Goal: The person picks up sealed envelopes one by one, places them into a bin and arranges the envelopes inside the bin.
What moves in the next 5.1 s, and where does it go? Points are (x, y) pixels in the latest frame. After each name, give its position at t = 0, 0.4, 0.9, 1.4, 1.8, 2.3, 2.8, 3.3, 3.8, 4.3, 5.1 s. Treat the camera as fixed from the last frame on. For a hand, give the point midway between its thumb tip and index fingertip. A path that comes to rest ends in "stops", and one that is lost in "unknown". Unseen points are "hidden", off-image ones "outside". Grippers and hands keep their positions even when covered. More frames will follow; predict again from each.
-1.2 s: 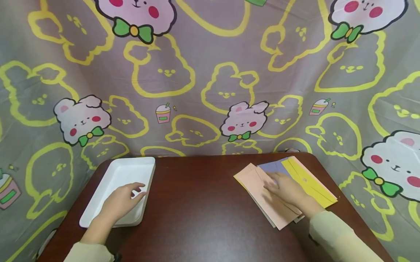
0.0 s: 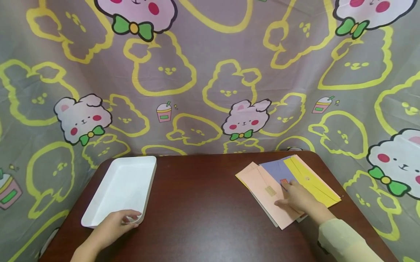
white rectangular tray: (123, 190) (123, 190) (126, 190) (135, 192) (140, 192) (151, 193) (166, 193) (177, 193) (193, 193) (200, 193) (207, 192)
left hand: (139, 222) (139, 224) (141, 226) (150, 226) (157, 226) (168, 228) (183, 231) (196, 231) (212, 232) (223, 230) (231, 228)
right hand: (278, 195) (279, 194) (279, 195) (279, 194) (280, 193) (283, 191) (285, 189) (286, 189) stops

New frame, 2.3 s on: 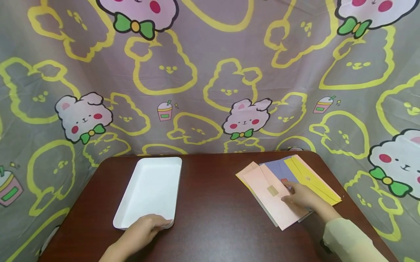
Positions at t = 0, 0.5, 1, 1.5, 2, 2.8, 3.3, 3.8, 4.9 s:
white rectangular tray: (151, 192) (166, 191) (177, 192) (193, 192) (200, 192) (208, 192) stops
pink envelope with gold seal: (273, 194) (273, 193) (274, 193) (275, 193) (275, 193) (275, 193) (274, 192) (274, 188) (262, 175)
left hand: (168, 227) (183, 229) (196, 230) (212, 231) (223, 229) (231, 228) (212, 197) (180, 182) (183, 187)
right hand: (283, 191) (285, 189) (286, 188) (288, 189) (289, 189) (289, 190) (288, 188) (288, 183) (276, 170)

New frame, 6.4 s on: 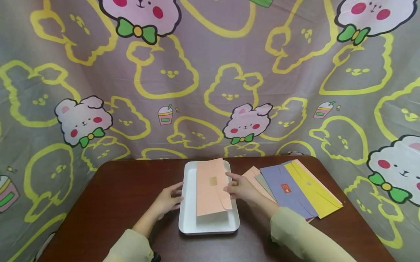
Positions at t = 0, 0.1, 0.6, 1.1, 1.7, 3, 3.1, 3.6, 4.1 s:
pink envelope with gold seal: (213, 187) (212, 188) (209, 191) (209, 193) (208, 195) stops
right hand: (225, 182) (224, 183) (220, 186) (220, 189) (219, 195) (229, 180) (232, 178) (257, 172) (280, 171)

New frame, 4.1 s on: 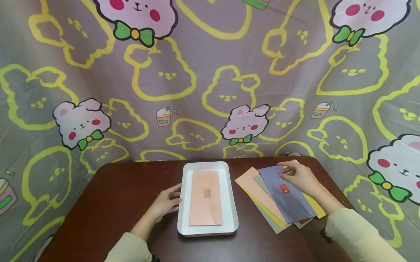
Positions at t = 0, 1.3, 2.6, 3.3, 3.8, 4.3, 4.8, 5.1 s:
purple envelope with red seal: (285, 192) (286, 192) (286, 193) (286, 191) (286, 191) (286, 190) (281, 185) (274, 183)
right hand: (278, 171) (296, 193) (294, 193) (295, 189) (298, 186) (298, 184) (294, 181) (287, 179)

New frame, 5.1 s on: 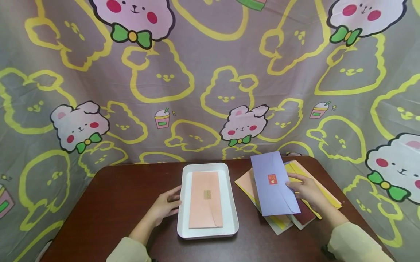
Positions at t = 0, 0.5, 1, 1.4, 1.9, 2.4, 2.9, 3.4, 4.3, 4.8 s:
purple envelope with red seal: (274, 183) (264, 186) (253, 184) (244, 184) (234, 185) (221, 188) (216, 190) (209, 194) (205, 194) (205, 197)
right hand: (287, 179) (276, 182) (264, 180) (256, 180) (245, 181) (231, 183) (225, 186) (217, 188) (213, 190) (214, 195)

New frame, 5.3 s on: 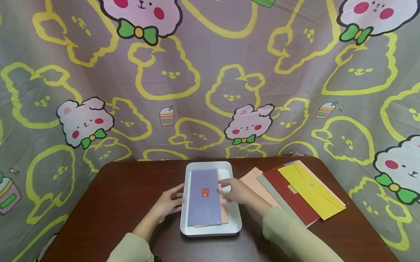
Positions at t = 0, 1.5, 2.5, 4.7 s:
right hand: (220, 191) (262, 168) (306, 179) unknown

